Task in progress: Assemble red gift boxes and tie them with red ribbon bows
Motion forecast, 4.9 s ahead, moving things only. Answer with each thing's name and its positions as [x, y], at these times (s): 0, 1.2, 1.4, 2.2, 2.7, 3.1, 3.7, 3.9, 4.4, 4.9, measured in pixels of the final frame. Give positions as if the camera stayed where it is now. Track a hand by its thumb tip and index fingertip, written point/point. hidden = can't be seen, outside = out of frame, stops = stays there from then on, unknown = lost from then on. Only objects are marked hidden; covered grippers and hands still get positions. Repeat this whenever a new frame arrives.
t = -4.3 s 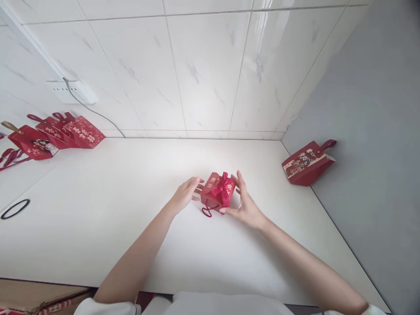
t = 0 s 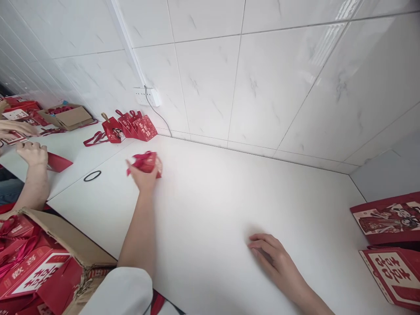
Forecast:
small red gift box with ribbon bow: hidden [242, 178] [242, 179] [245, 188] [247, 194] stops
right hand: [257, 250]/[250, 251] [260, 180]/[250, 173] [255, 175]/[250, 178] [256, 178]/[252, 173] [253, 180]/[249, 177] [247, 207]/[240, 205] [258, 209]/[253, 215] [259, 209]/[262, 218] [260, 210]/[264, 217] [262, 205]/[262, 210]

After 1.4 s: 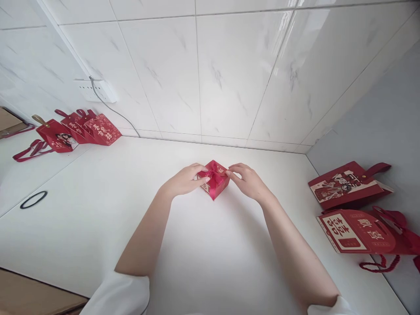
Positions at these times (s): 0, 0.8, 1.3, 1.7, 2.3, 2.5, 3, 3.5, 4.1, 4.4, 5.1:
small red gift box with ribbon bow: [214, 179] [217, 188] [220, 194] [219, 193] [221, 193] [220, 193] [218, 194] [219, 194] [216, 195] [216, 193] [217, 190]
left hand: [210, 177]/[211, 172] [218, 181]/[218, 183] [221, 188]/[220, 190] [220, 180]/[219, 184] [212, 189]/[208, 191] [218, 188]/[211, 192] [219, 188]/[208, 191] [223, 189]/[217, 191] [222, 188]/[217, 189] stops
right hand: [228, 171]/[224, 175] [229, 174]/[225, 169] [227, 176]/[223, 174] [223, 206]/[216, 206] [233, 206]/[229, 214] [234, 206]/[237, 214] [235, 206]/[240, 213] [237, 201]/[237, 206] [241, 211]/[241, 208] [238, 171]/[238, 175] [232, 180]/[241, 186]

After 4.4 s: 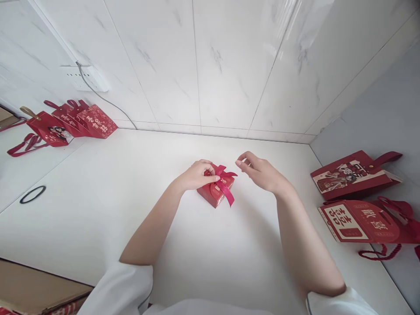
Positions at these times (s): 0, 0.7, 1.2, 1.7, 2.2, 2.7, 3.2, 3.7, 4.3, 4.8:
small red gift box with ribbon bow: [215, 186] [215, 185] [207, 193] [207, 194] [222, 199] [222, 198] [221, 188] [222, 187] [218, 185] [218, 187]
left hand: [220, 178]/[214, 180] [219, 179]/[215, 180] [205, 181]/[205, 179] [201, 186]/[200, 179] [212, 197]/[214, 191] [216, 190]/[207, 194] [215, 177]/[210, 179] [221, 175]/[217, 169] [208, 170]/[209, 168] [223, 178]/[220, 179]
right hand: [238, 163]/[239, 167] [232, 172]/[242, 178] [235, 167]/[235, 175] [219, 185]/[219, 182] [233, 187]/[230, 186] [225, 193]/[228, 195] [224, 181]/[225, 178] [229, 170]/[227, 166] [232, 171]/[233, 174] [230, 171]/[226, 165]

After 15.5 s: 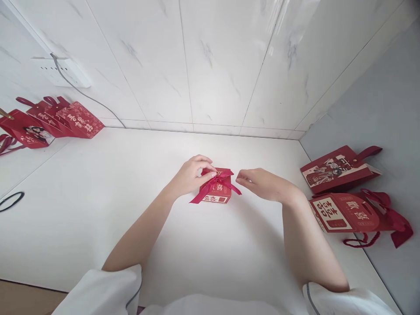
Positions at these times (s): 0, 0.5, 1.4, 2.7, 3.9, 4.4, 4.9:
left hand: [215, 172]/[216, 173] [216, 180]/[215, 181] [214, 180]/[213, 182] [206, 179]/[203, 184] [206, 173]/[203, 182] [205, 169]/[206, 170] [216, 177]/[213, 180]
right hand: [240, 178]/[244, 189] [232, 197]/[234, 186] [231, 196]/[241, 210] [215, 182]/[216, 184] [217, 182]/[216, 182] [218, 178]/[216, 175] [228, 170]/[234, 183]

